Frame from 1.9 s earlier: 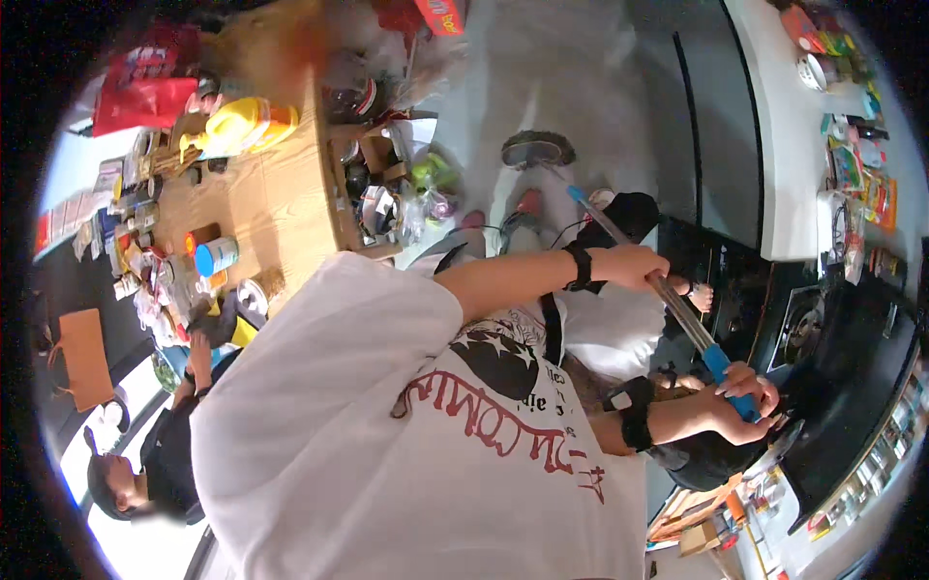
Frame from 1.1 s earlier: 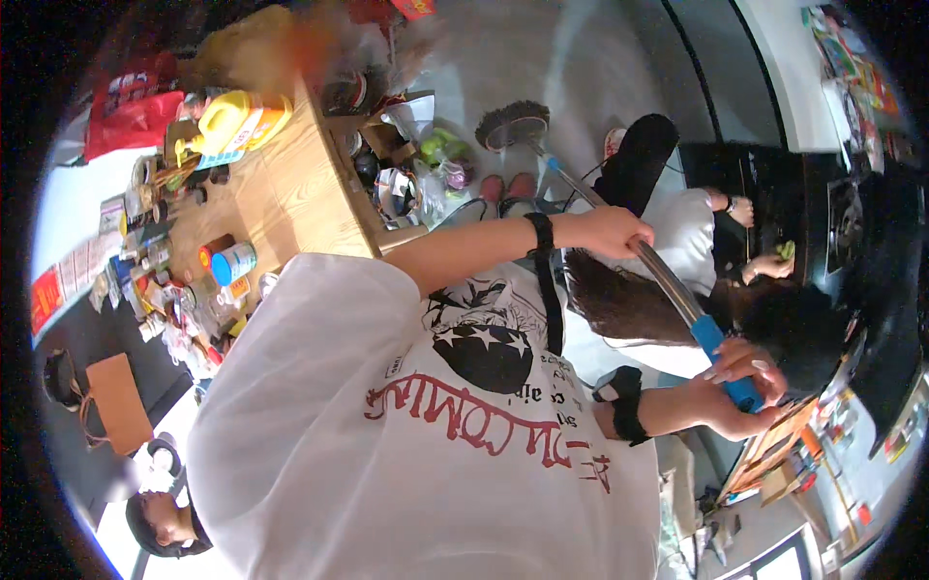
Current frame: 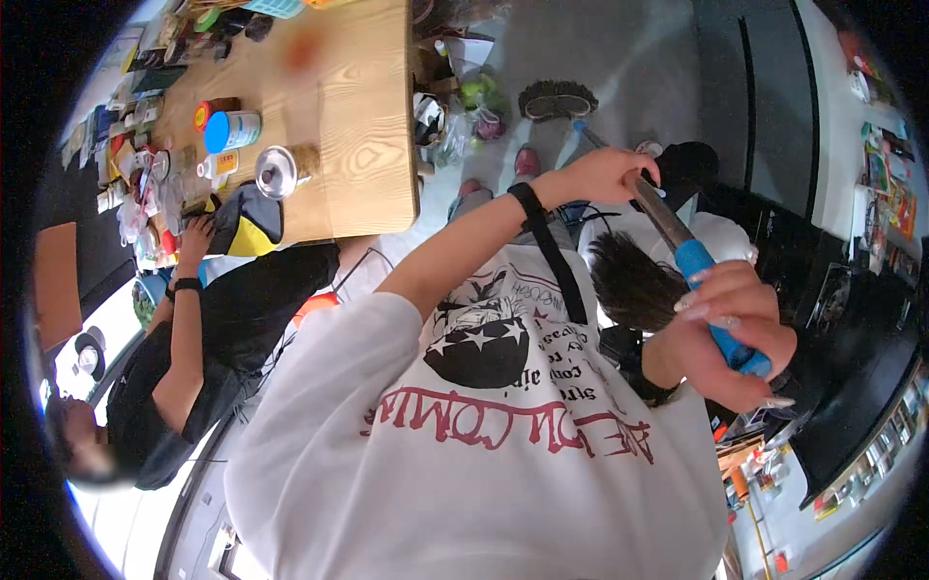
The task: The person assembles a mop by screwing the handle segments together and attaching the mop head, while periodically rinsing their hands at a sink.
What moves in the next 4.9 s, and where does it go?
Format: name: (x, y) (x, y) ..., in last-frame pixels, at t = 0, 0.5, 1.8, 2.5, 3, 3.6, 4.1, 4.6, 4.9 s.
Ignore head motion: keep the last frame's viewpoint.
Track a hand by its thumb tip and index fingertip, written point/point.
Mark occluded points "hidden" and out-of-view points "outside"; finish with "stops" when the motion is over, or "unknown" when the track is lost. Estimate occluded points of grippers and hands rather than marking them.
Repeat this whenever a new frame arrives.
mop with metal pole and blue grip: (650, 200) (550, 241) (535, 387) (490, 428) (459, 445) (549, 513) (557, 487) (577, 487) (587, 477)
left hand: (642, 188)/(655, 178) (571, 210)/(586, 199) (583, 365)/(589, 359) (517, 385)/(525, 371) (469, 387)/(480, 379) (552, 474)/(559, 474) (538, 473)/(542, 476) (545, 438)/(573, 442) (547, 425)/(569, 422)
right hand: (742, 403)/(734, 326) (506, 402)/(520, 344) (616, 518)/(604, 497) (558, 526)/(541, 507) (470, 521)/(452, 506) (548, 568)/(543, 559) (517, 548)/(522, 536) (546, 509)/(549, 498) (568, 485)/(572, 480)

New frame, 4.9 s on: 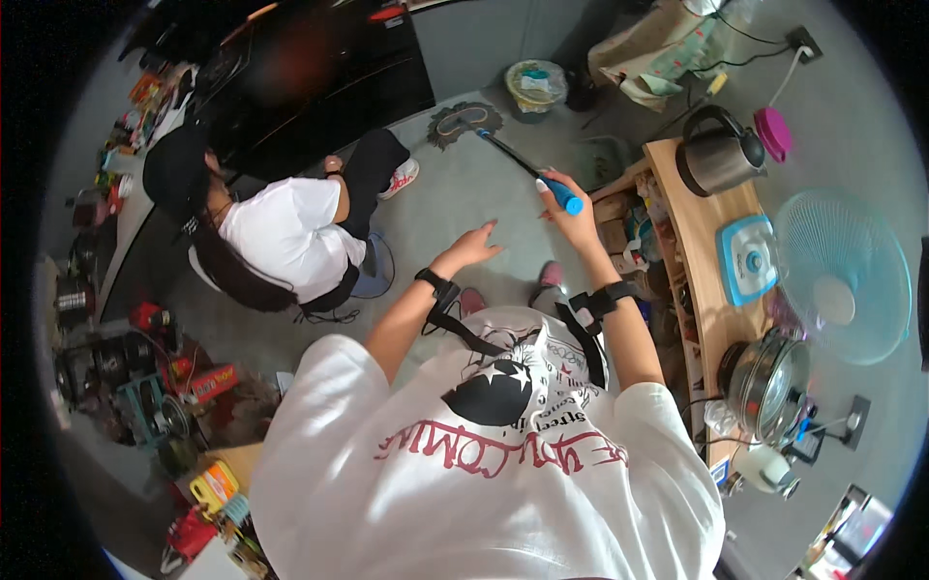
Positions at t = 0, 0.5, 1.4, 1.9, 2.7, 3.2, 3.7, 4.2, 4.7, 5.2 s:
mop with metal pole and blue grip: (518, 159) (596, 257) (645, 363) stops
left hand: (499, 244)/(492, 211) (451, 283)/(445, 274) (780, 349)/(810, 327) (784, 334)/(816, 317) (777, 303)/(811, 289) (806, 291)/(816, 272) (773, 220)/(800, 237) (785, 261)/(781, 226) (626, 233)/(621, 218) (454, 366)/(447, 356)
right hand: (543, 186)/(543, 177) (649, 326)/(656, 298) (836, 406)/(846, 376) (816, 366)/(840, 388) (817, 354)/(842, 370) (834, 395)/(845, 379) (835, 391)/(847, 346) (774, 316)/(804, 283) (725, 365)/(724, 331) (669, 365)/(656, 360)

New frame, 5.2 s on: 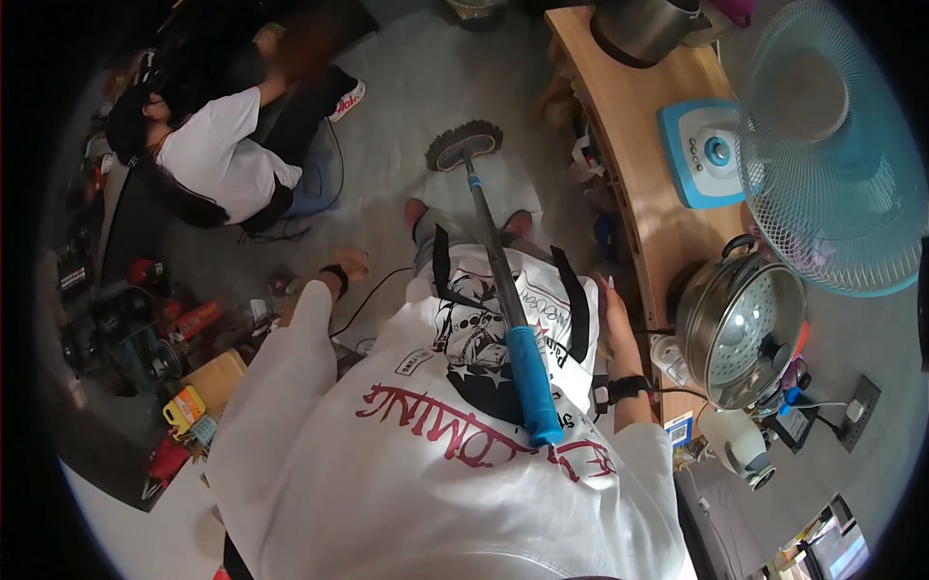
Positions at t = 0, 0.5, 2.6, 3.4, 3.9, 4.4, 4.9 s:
mop with metal pole and blue grip: (495, 254) (495, 254) (490, 266) (475, 173) (496, 278) (468, 132) (494, 222)
left hand: (364, 272)/(362, 263) (393, 259)/(393, 258) unknown
right hand: (610, 280)/(597, 273) (567, 288)/(554, 296) (526, 347)/(530, 331) (522, 275)/(541, 244) (506, 425)/(514, 407) (480, 211)/(495, 194) (526, 385)/(546, 354)

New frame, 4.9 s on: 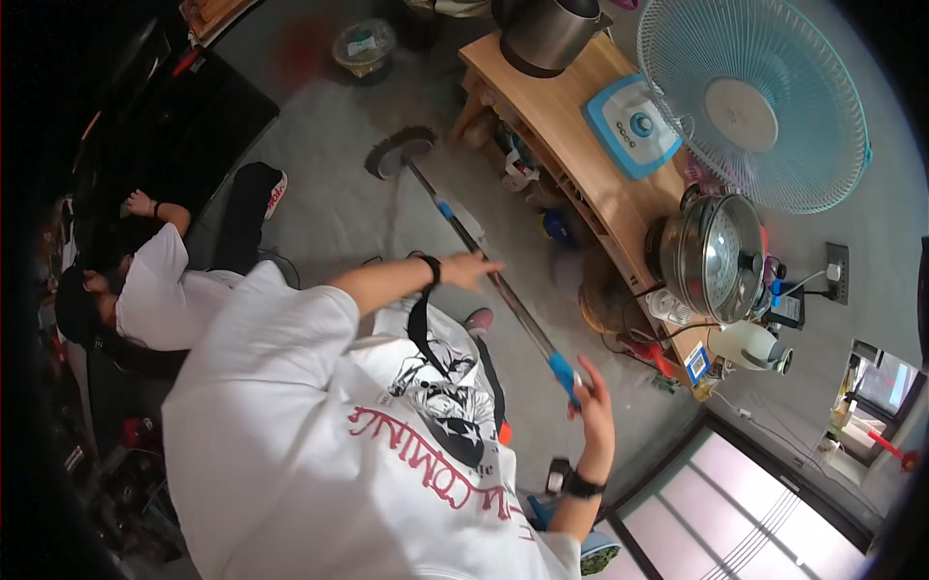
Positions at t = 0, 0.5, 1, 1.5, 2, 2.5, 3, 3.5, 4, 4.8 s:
mop with metal pole and blue grip: (482, 261) (480, 222) (503, 282) (540, 358) (524, 336) (616, 371) (619, 380) (638, 396) (653, 413) (550, 354)
left hand: (475, 288)/(500, 260) (460, 264)/(463, 213) (505, 314)/(526, 281) (553, 392)/(556, 384) (512, 291)/(519, 282) (601, 357)/(612, 346) (621, 376)/(619, 371) (615, 369)/(620, 360) (654, 405)/(654, 399) (530, 313)/(526, 306)
right hand: (576, 384)/(579, 352) (543, 295)/(561, 277) (572, 374)/(582, 344) (631, 447)/(631, 438) (592, 423)/(564, 419) (707, 437)/(682, 440) (700, 457)/(682, 456) (701, 443)/(681, 445) (727, 458)/(709, 463) (616, 409)/(598, 417)

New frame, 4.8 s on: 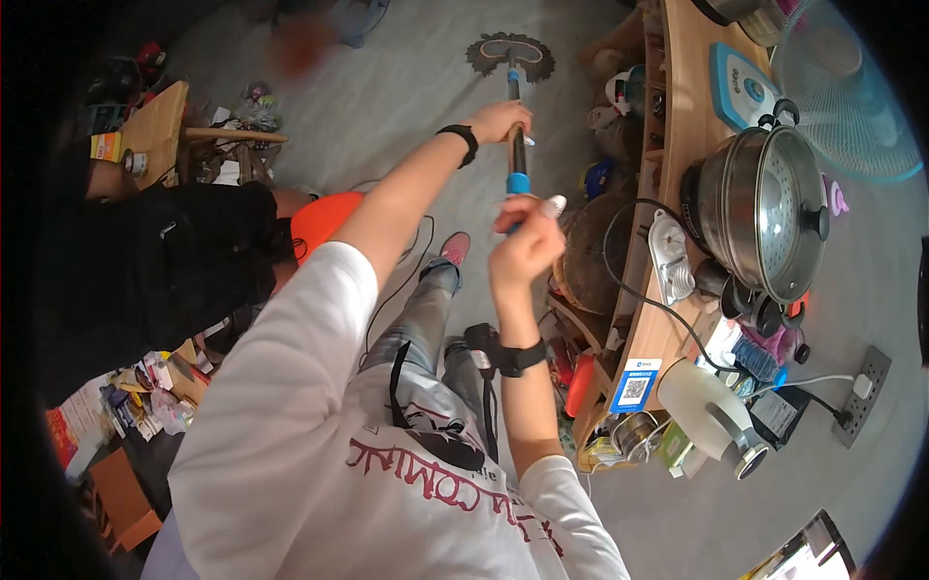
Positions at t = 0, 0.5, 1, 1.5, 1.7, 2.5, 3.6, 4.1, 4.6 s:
mop with metal pole and blue grip: (517, 138) (541, 280) (537, 394) (538, 328) (532, 283) (506, 399) (534, 183) (558, 350) (548, 393)
left hand: (526, 138)/(529, 128) (539, 288)/(548, 281) (522, 394)/(529, 387) (534, 351)/(542, 344) (532, 300)/(539, 293) (506, 390)/(507, 380) unknown
right hand: (546, 206)/(507, 213) (599, 436)/(562, 432) (574, 545)/(543, 536) (585, 519)/(555, 504) (580, 472)/(545, 452) (540, 533)/(525, 516) (553, 257)/(562, 245) (567, 430)/(576, 416) (560, 471)/(574, 460)

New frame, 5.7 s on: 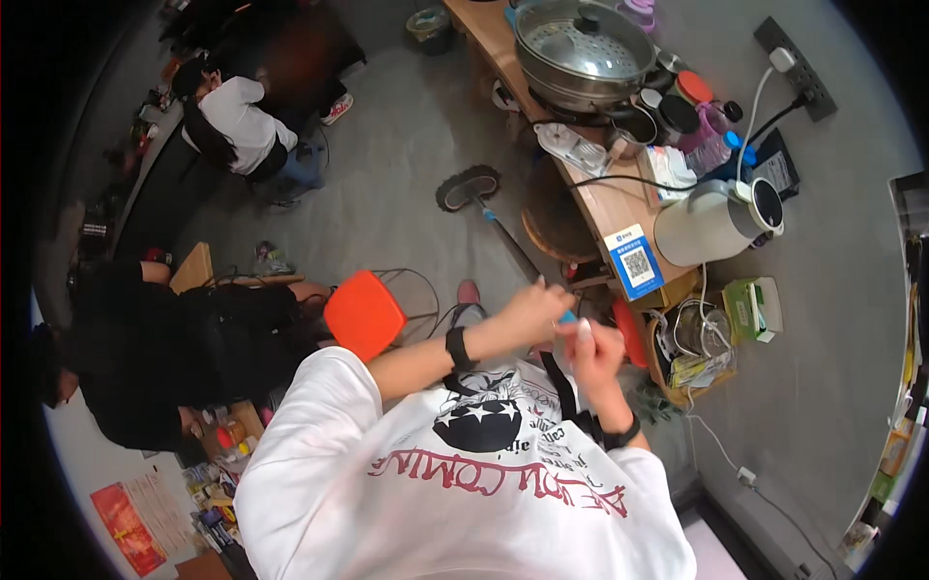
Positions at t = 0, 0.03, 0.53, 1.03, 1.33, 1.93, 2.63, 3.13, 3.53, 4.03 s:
mop with metal pole and blue grip: (520, 255) (527, 268) (545, 283) (460, 161) (456, 162) (572, 381) (550, 326) (507, 276) (579, 407) (613, 453)
left hand: (561, 320)/(563, 296) (568, 335)/(571, 310) (582, 359)/(584, 333) (501, 218)/(502, 197) (485, 221)/(491, 201) (586, 449)/(602, 430) (582, 371)/(593, 356) (524, 312)/(536, 301) (598, 435)/(604, 426) (632, 499)/(636, 493)
right hand: (570, 314)/(557, 322) (582, 337)/(567, 343) (603, 370)/(585, 382) (481, 201)/(475, 217) (466, 206)/(458, 217) (637, 478)/(613, 469) (630, 407)/(608, 389) (508, 342)/(505, 347) (610, 477)/(595, 478) (685, 549)/(677, 542)

